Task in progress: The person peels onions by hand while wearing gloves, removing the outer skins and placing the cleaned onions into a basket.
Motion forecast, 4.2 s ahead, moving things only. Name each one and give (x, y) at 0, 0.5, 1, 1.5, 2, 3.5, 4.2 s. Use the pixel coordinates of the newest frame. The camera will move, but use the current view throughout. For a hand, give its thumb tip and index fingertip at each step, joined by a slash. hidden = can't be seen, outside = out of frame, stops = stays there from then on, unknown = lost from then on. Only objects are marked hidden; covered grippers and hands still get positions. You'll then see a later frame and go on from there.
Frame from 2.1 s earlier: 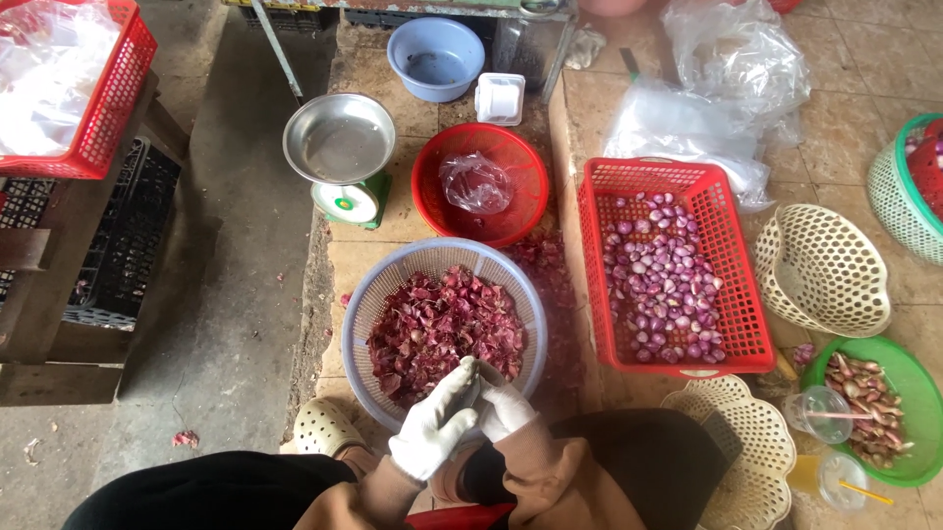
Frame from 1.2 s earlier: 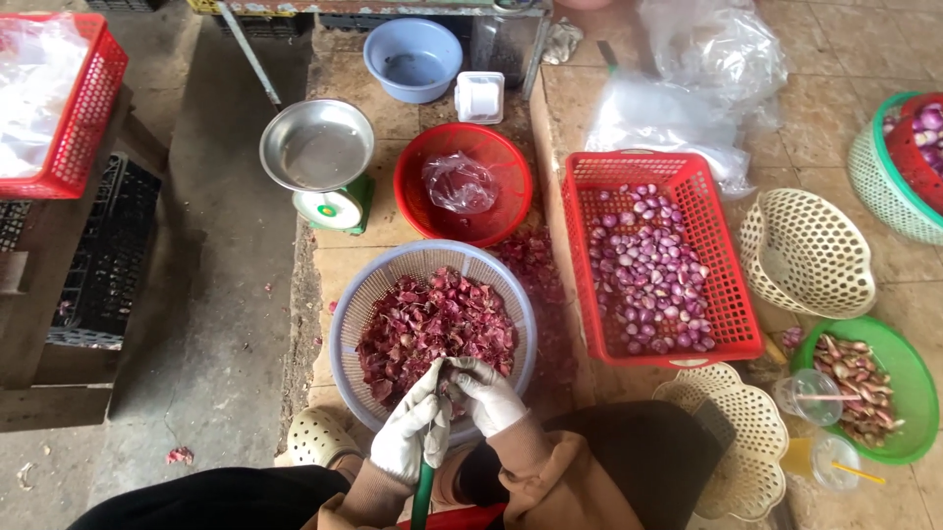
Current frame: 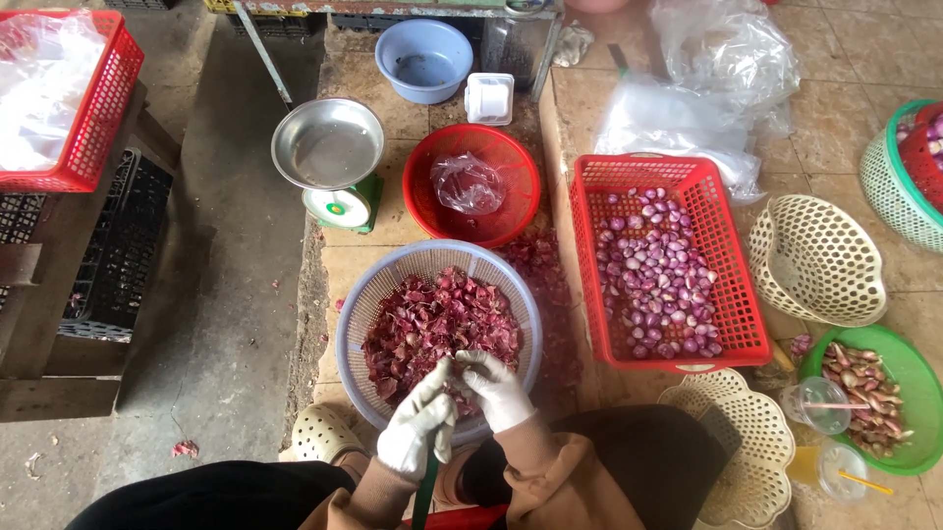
green-handled knife: (433, 449) (422, 447) (414, 425) (432, 448) (433, 439) (425, 441) (418, 437)
left hand: (447, 408)/(450, 362) (425, 387)/(417, 353) (417, 382)/(409, 353) (444, 400)/(442, 345) (454, 401)/(444, 356) (431, 390)/(435, 359) (418, 383)/(420, 350)
right hand: (464, 375)/(460, 358) (547, 331)/(548, 311) (471, 371)/(470, 354) (462, 362)/(453, 335) (457, 363)/(461, 355) (445, 370)/(441, 360) (451, 367)/(438, 347)

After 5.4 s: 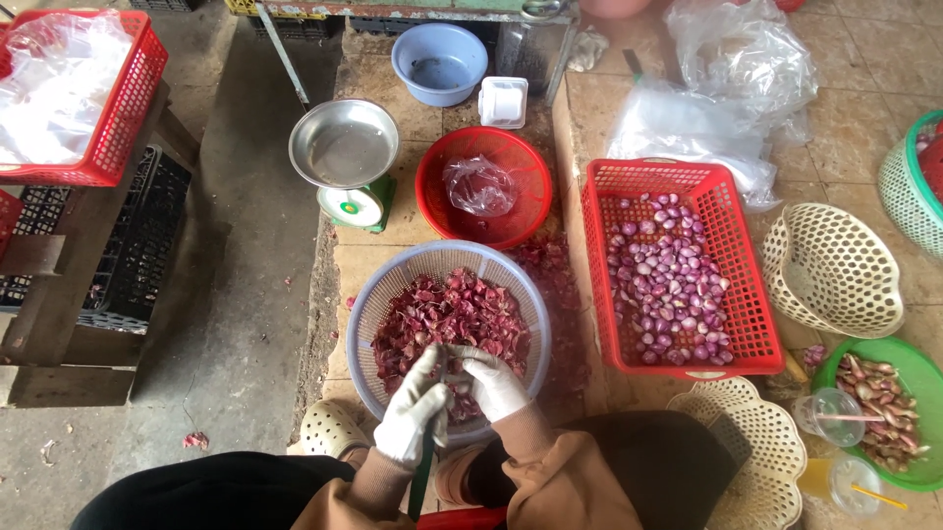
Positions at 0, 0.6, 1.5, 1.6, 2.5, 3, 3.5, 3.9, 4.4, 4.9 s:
green-handled knife: (430, 433) (430, 447) hidden hidden hidden hidden (438, 451) (430, 450) (426, 438) (454, 396)
small purple shallot: (454, 365) (459, 368) hidden hidden (471, 363) (472, 360) (474, 358) (469, 363) (466, 366) (474, 366)
left hand: (444, 392)/(438, 341) (457, 403)/(451, 352) (473, 409)/(468, 363) (475, 413)/(471, 364) (450, 385)/(439, 347) (461, 397)/(455, 356) (461, 404)/(456, 350) (451, 402)/(459, 349) (449, 391)/(439, 347) (464, 403)/(458, 358)
right hand: (462, 361)/(448, 349) (465, 362)/(452, 357) (490, 368)/(483, 353) (495, 367)/(487, 357) (480, 365)/(471, 348) (471, 367)/(468, 347) (479, 362)/(478, 343) (475, 367)/(472, 351) (467, 369)/(467, 353) (473, 367)/(471, 359)

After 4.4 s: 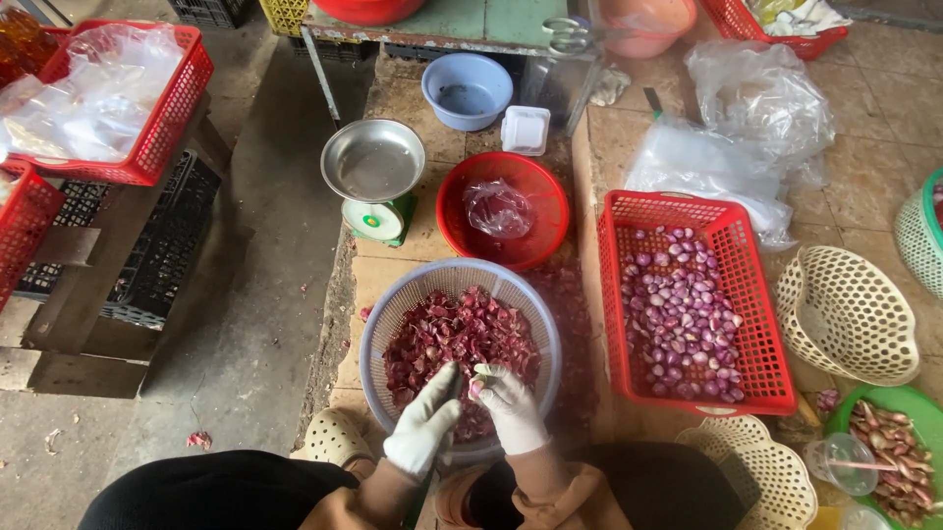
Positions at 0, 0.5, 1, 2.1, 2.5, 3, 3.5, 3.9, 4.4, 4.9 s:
green-handled knife: (433, 453) (465, 413) (467, 415) (438, 453) (441, 453) (471, 416) (462, 410) (467, 415) (475, 415) (441, 454)
left hand: (460, 408)/(452, 363) (475, 421)/(471, 375) (477, 420)/(471, 377) (458, 411)/(453, 363) (459, 412)/(456, 366) (479, 430)/(479, 380) (473, 419)/(465, 375) (477, 426)/(472, 380) (484, 425)/(481, 380) (458, 404)/(449, 366)

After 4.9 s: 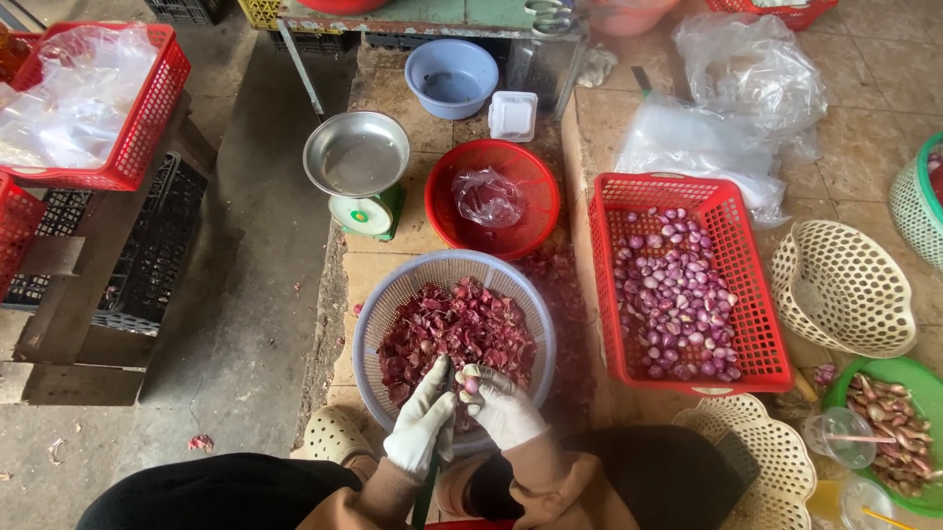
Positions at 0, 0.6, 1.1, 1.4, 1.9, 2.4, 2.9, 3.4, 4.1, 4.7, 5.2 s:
green-handled knife: (436, 448) (436, 448) (435, 444) (435, 452) (432, 450) (441, 455) (426, 450) (437, 445) (449, 413) (437, 449) (437, 448)
small purple shallot: (470, 383) (475, 377) (505, 357) hidden hidden hidden hidden hidden hidden hidden hidden
left hand: (451, 397)/(442, 359) (455, 402)/(445, 358) (449, 400)/(435, 352) (449, 405)/(437, 358) (445, 394)/(446, 372) (468, 413)/(457, 363) (438, 386)/(432, 364) (458, 403)/(450, 359) stops
right hand: (478, 386)/(471, 373) (483, 378)/(477, 374) (513, 372)/(515, 349) (513, 353)/(514, 334) (493, 397)/(488, 387) (475, 384)/(465, 365) (460, 381)/(453, 371) (466, 369)/(465, 362) stops

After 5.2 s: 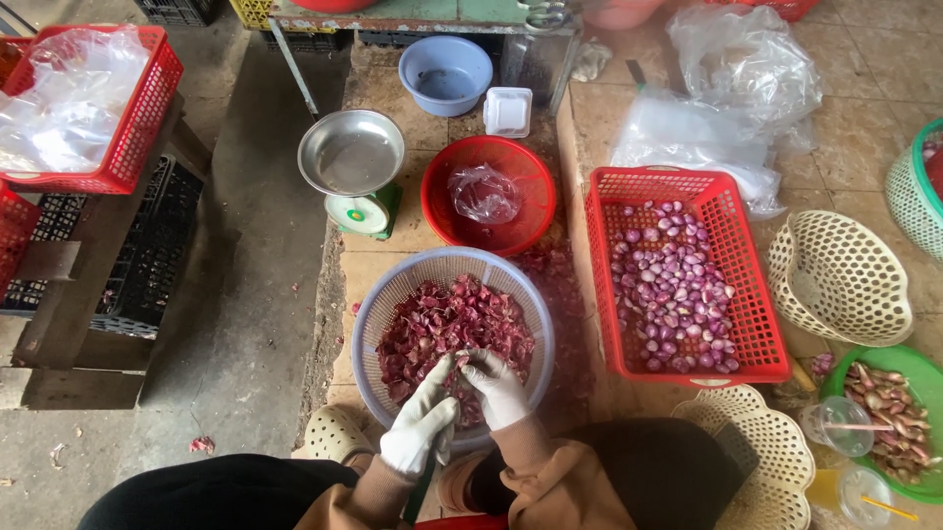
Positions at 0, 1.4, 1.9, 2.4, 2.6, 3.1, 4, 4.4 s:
left hand: (454, 405)/(449, 357) (439, 394)/(436, 353) (442, 399)/(443, 354) (446, 399)/(445, 358) (450, 404)/(448, 353) (443, 395)/(437, 359) (454, 402)/(451, 359) (431, 389)/(424, 346)
right hand: (463, 367)/(464, 354) (459, 369)/(454, 352) (462, 371)/(458, 350) (460, 370)/(459, 349) (462, 371)/(460, 349) (470, 360)/(475, 351) (461, 373)/(453, 354) (560, 329)/(548, 310)

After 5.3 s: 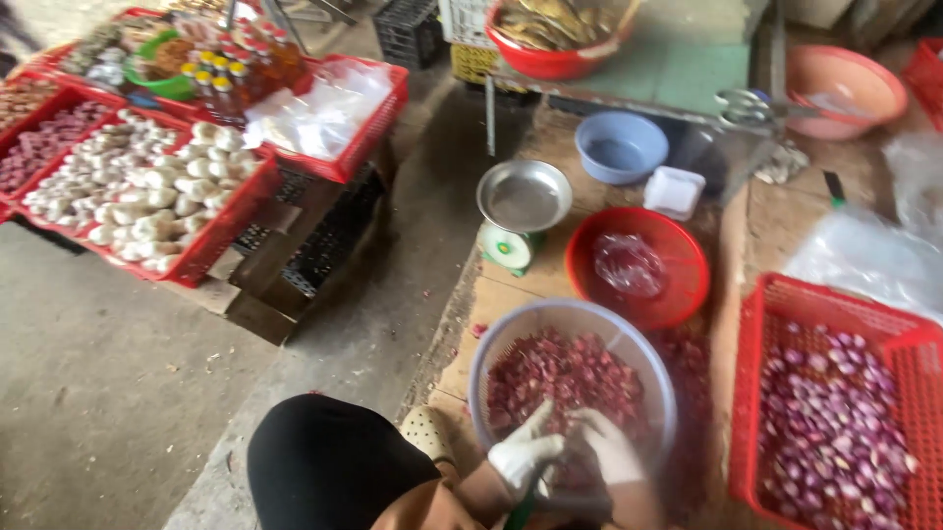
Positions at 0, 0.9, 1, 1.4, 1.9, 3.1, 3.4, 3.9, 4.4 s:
green-handled knife: (536, 478) (558, 445) (554, 441) (537, 486) (556, 445) (545, 486) (540, 490) (559, 452) (560, 452)
left hand: (563, 442)/(550, 401) (571, 456)/(573, 419) (572, 449)/(576, 423) (565, 443)/(567, 398) (569, 453)/(567, 417) (575, 463)/(581, 411) (565, 446)/(568, 419) (568, 457)/(572, 421) (570, 459)/(572, 421)

